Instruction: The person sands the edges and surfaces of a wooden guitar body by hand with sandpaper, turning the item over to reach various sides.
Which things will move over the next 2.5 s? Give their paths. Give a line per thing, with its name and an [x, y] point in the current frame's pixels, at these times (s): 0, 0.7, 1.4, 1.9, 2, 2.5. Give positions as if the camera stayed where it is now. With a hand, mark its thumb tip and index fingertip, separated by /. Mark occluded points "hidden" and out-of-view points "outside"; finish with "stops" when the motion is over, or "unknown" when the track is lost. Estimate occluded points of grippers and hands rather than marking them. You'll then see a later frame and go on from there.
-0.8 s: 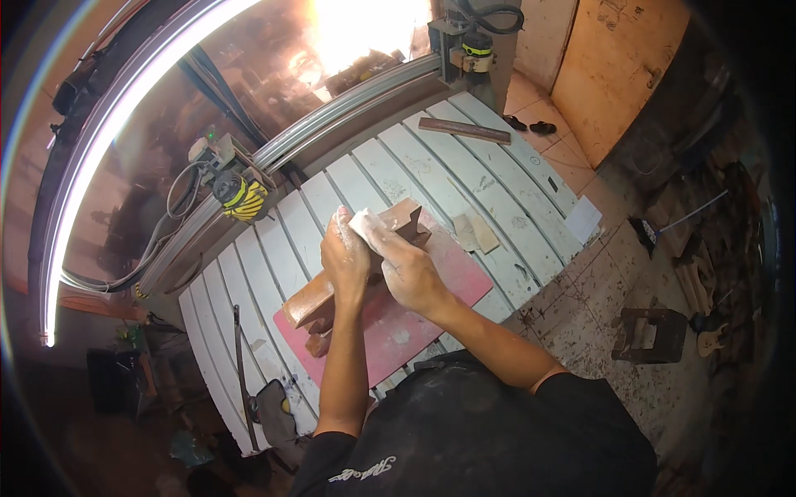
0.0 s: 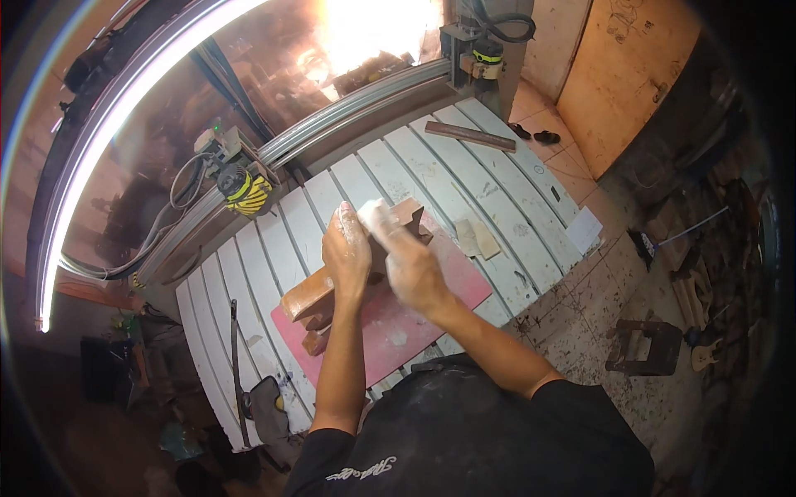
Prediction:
folded white sandpaper: [372, 214] [397, 218] [413, 207] [425, 261] [414, 281] [420, 283]
left hand: [346, 206]/[357, 223] [354, 211]/[363, 231] [363, 220]/[371, 235] [394, 250]/[374, 221] [392, 252]/[375, 221] [401, 259]/[378, 223]
right hand: [397, 249]/[375, 212] [426, 234]/[404, 206] [432, 232]/[405, 209] [436, 249]/[412, 215] [424, 261]/[392, 223] [435, 272]/[409, 226]

